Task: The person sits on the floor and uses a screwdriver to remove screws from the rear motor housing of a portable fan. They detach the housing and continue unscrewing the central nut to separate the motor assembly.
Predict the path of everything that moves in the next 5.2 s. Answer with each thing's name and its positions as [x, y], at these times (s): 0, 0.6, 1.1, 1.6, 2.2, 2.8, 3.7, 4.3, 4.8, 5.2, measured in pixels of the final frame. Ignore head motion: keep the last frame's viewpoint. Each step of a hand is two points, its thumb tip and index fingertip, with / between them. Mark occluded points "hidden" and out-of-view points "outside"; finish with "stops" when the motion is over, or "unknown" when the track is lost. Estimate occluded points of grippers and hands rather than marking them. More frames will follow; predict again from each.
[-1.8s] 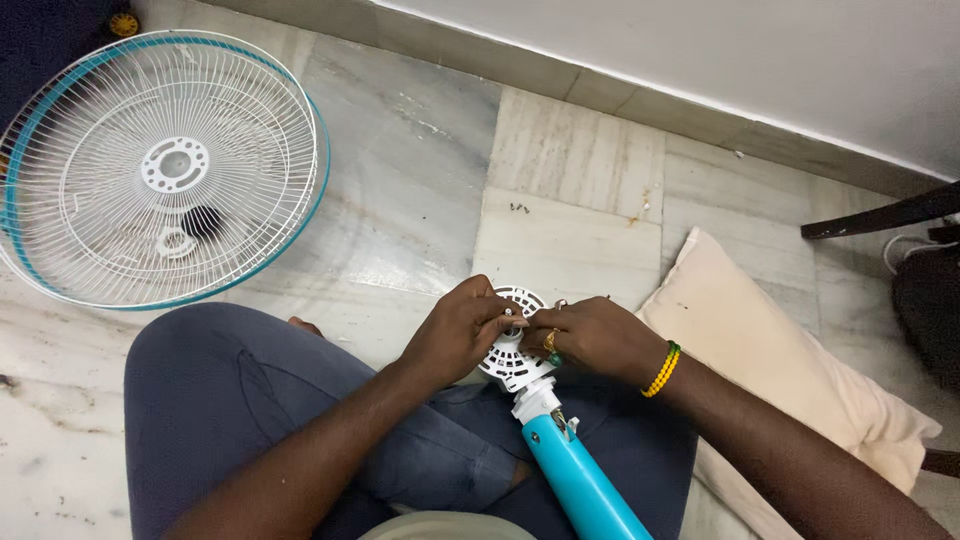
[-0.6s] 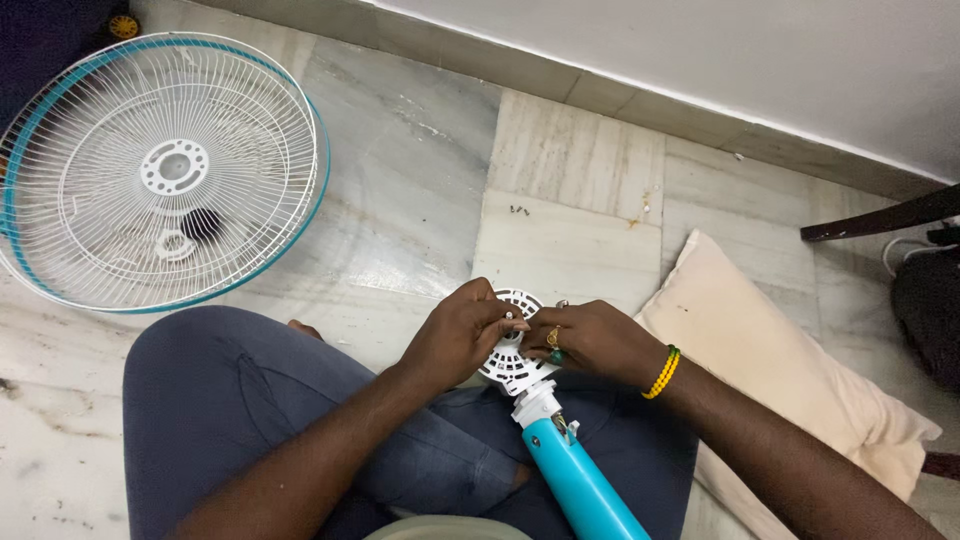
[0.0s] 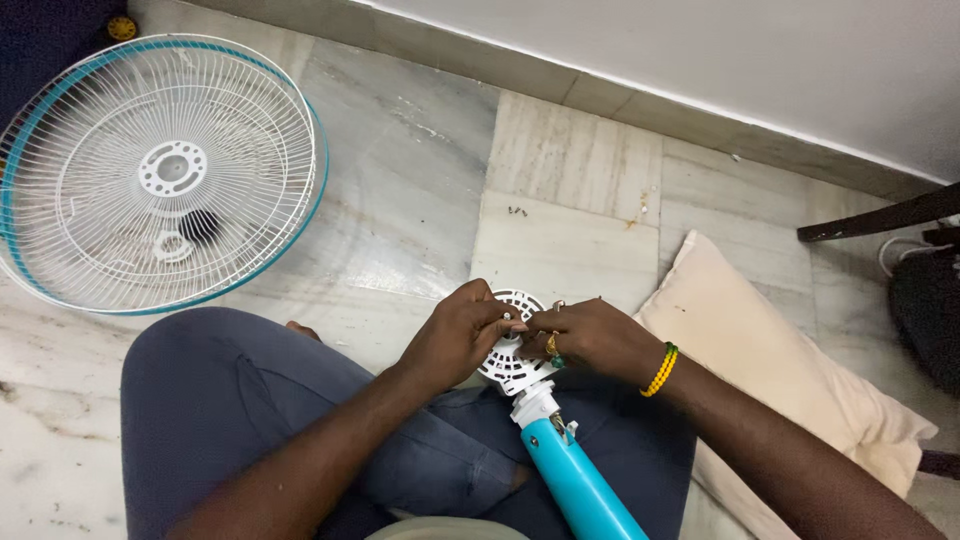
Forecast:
green-handled screwdriver: [558, 359] [551, 359] [546, 358] [548, 358] [551, 358] [572, 288] [540, 321] stops
right hand: [551, 358]/[524, 351] [550, 361]/[532, 352] [549, 356]/[525, 350] [546, 357]/[524, 351] [549, 354]/[523, 349] [564, 303]/[553, 300] [548, 329]/[538, 304] [546, 336]/[534, 310] [547, 349]/[534, 323] [548, 344]/[539, 312]

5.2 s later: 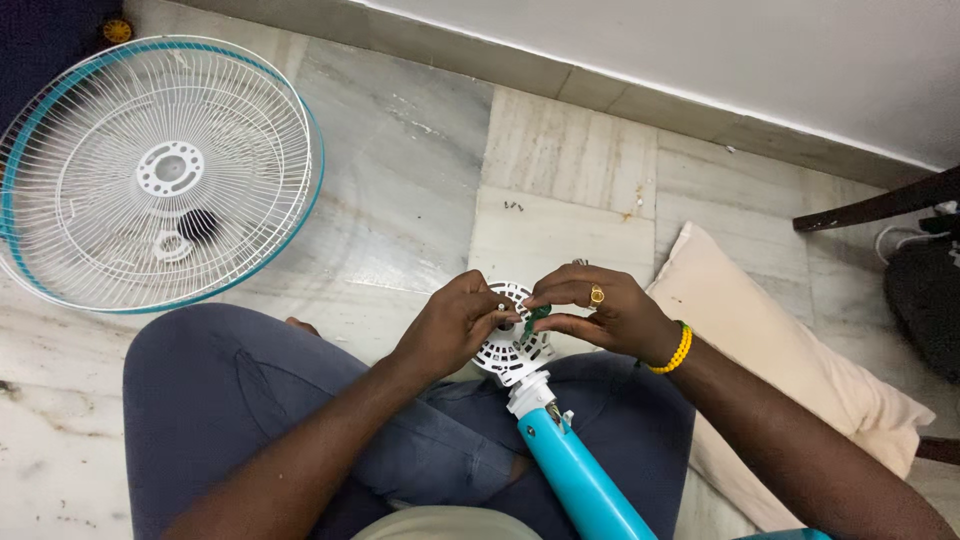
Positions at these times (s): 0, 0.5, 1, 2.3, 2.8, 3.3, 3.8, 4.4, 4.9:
left hand: [506, 320]/[512, 312] [507, 322]/[511, 314] [504, 316]/[513, 309] [502, 302]/[512, 293] stops
right hand: [543, 335]/[534, 303] [551, 317]/[539, 295] [540, 349]/[523, 344] [528, 342]/[517, 326] [528, 344]/[517, 331] [537, 340]/[531, 331] [534, 346]/[529, 335] [527, 342]/[530, 336] [526, 341]/[518, 329]

